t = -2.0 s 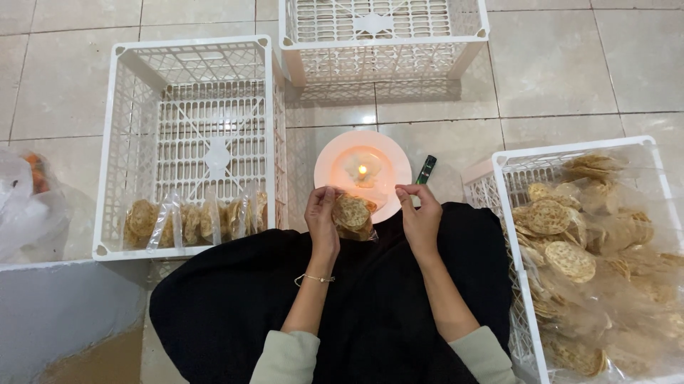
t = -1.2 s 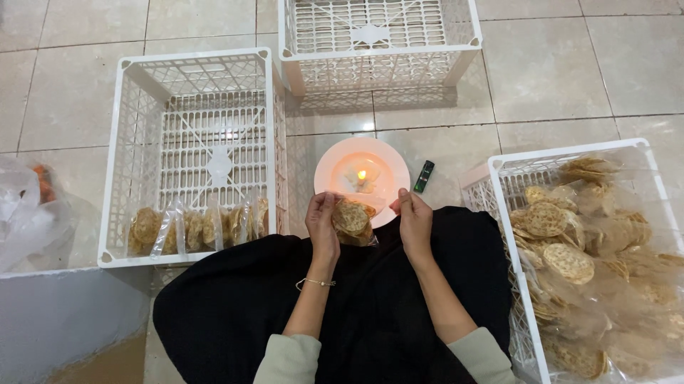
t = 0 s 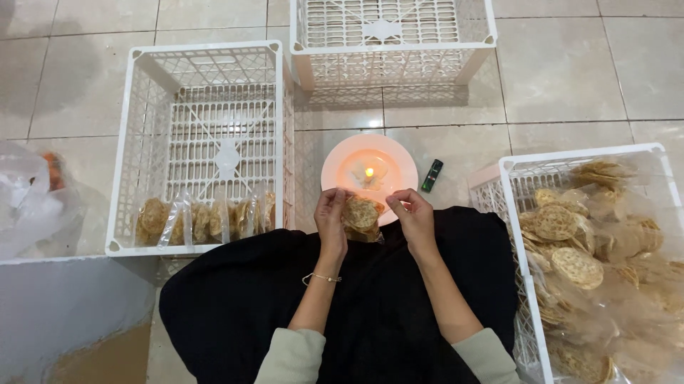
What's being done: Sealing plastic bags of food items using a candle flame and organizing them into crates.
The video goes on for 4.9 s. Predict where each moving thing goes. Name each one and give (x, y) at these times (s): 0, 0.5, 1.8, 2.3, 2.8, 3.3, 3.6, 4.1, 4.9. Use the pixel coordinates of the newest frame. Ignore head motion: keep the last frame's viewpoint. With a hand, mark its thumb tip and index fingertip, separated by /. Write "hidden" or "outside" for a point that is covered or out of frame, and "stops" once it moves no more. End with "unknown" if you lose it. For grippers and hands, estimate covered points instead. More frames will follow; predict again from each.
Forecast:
left hand: (340, 190)/(343, 191) (341, 190)/(343, 190) (332, 181)/(334, 182) (331, 180)/(332, 180) (329, 180)/(330, 181) (333, 180)/(335, 180) (333, 179)/(335, 179) (335, 179)/(337, 180) (340, 182)/(341, 182)
right hand: (386, 197)/(389, 195) (395, 190)/(393, 188) (378, 180)/(378, 181) (378, 178)/(377, 180) (377, 178)/(378, 180) (380, 180)/(379, 180) (381, 179)/(381, 179) (382, 180)/(382, 180) (391, 184)/(388, 184)

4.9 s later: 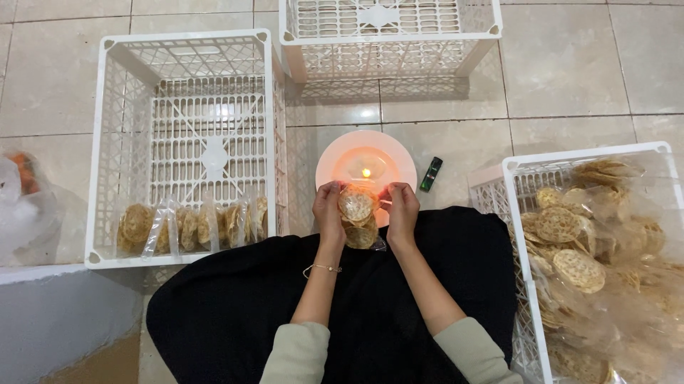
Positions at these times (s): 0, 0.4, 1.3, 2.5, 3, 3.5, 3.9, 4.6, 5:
left hand: (335, 183)/(336, 183) (337, 186)/(338, 187) (337, 190)/(339, 190) (331, 193)/(335, 194) (330, 192)/(333, 193) (338, 194)/(341, 195) stops
right hand: (389, 186)/(386, 187) (382, 192)/(382, 190) (390, 194)/(389, 192) (379, 198)/(382, 193) (403, 187)/(399, 191) (380, 198)/(381, 189) (379, 200)/(379, 196) (386, 196)/(385, 188) (378, 203)/(382, 195)

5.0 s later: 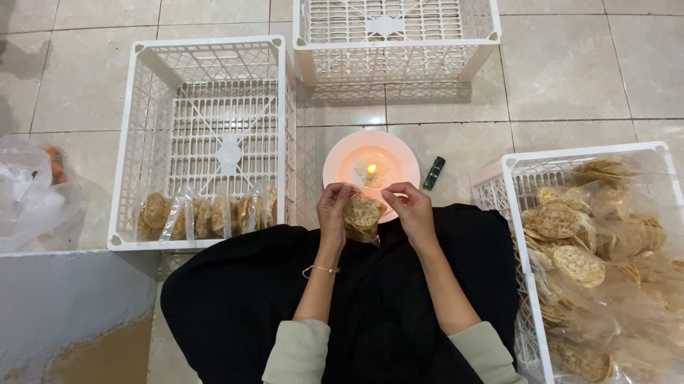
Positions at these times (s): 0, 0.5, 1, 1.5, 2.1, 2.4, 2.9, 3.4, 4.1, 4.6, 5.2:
right hand: (381, 193)/(385, 187) (393, 186)/(393, 178) (412, 181)/(409, 181) (421, 177)/(418, 177) (402, 178)/(391, 184) (386, 185)/(385, 186) (385, 177)/(384, 179) (383, 174)/(383, 177) (385, 175)/(384, 177) (387, 175)/(387, 177) (391, 175)/(391, 177)

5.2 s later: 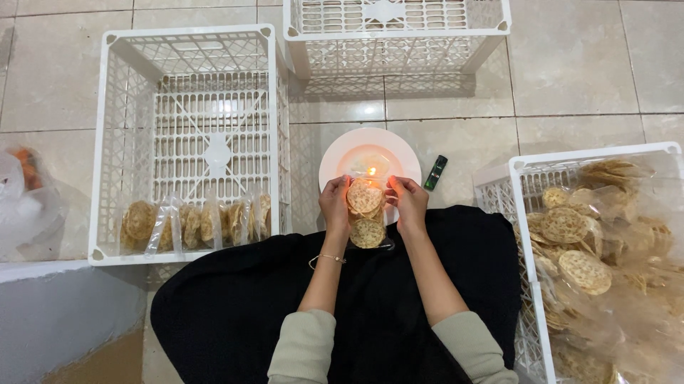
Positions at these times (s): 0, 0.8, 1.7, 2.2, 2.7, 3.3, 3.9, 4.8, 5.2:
left hand: (345, 176)/(347, 178) (349, 178)/(350, 179) (351, 182)/(353, 184) (355, 185)/(357, 187) stops
right hand: (390, 177)/(390, 179) (394, 178)/(394, 182) (389, 193)/(393, 187) (390, 198)/(398, 176) (382, 202)/(392, 182) (378, 201)/(383, 194) (379, 200)/(384, 193) (392, 191)/(394, 183) (386, 195)/(389, 191)

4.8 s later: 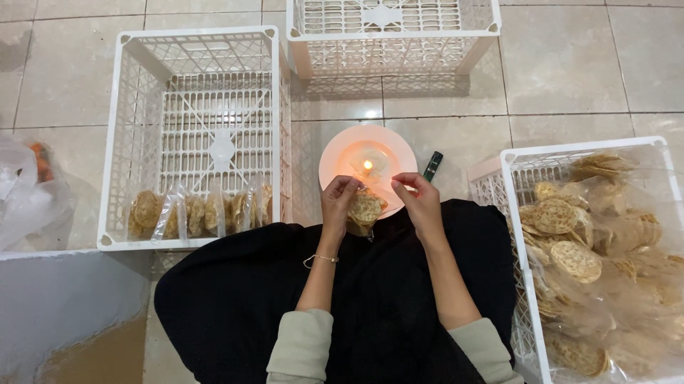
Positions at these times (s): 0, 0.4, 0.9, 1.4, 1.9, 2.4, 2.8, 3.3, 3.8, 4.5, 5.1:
right hand: (392, 182)/(394, 175) (386, 187)/(389, 183) (419, 171)/(415, 189) (388, 184)/(390, 182) (401, 178)/(407, 181) (387, 185)/(397, 173) (416, 175)/(411, 171) (406, 174)/(400, 173) (384, 177)/(383, 181) stops

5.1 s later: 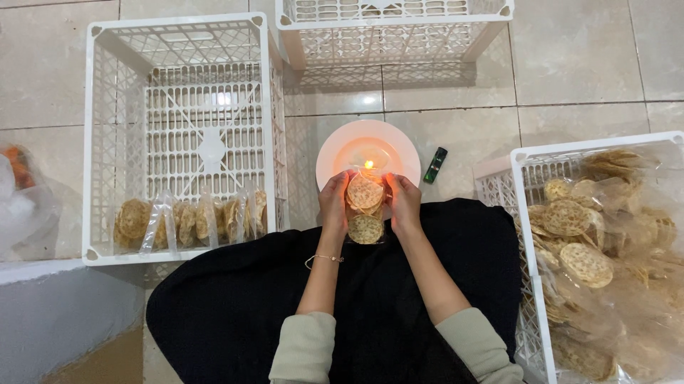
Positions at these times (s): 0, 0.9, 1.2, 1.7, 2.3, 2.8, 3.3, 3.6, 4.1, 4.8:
clear plastic bag of round crackers: (366, 207) (367, 207) (367, 206) (367, 207) (371, 207) (373, 208) (377, 212) (378, 214) (382, 217) (384, 218)
left hand: (345, 174)/(348, 171) (347, 174)/(350, 170) (345, 173)/(349, 170) (347, 174)/(350, 170) (350, 174)/(353, 171) (351, 174)/(355, 171) (361, 177)/(364, 174) (366, 178)/(366, 177) (378, 188)/(373, 186) (382, 188)/(373, 189)
right hand: (387, 173)/(385, 177) (390, 172)/(387, 176) (388, 172)/(385, 174) (391, 172)/(387, 176) (394, 174)/(391, 176) (398, 174)/(395, 177) (403, 181)/(401, 185) (405, 186)/(406, 186) (396, 191)/(400, 188) (396, 193)/(399, 193)

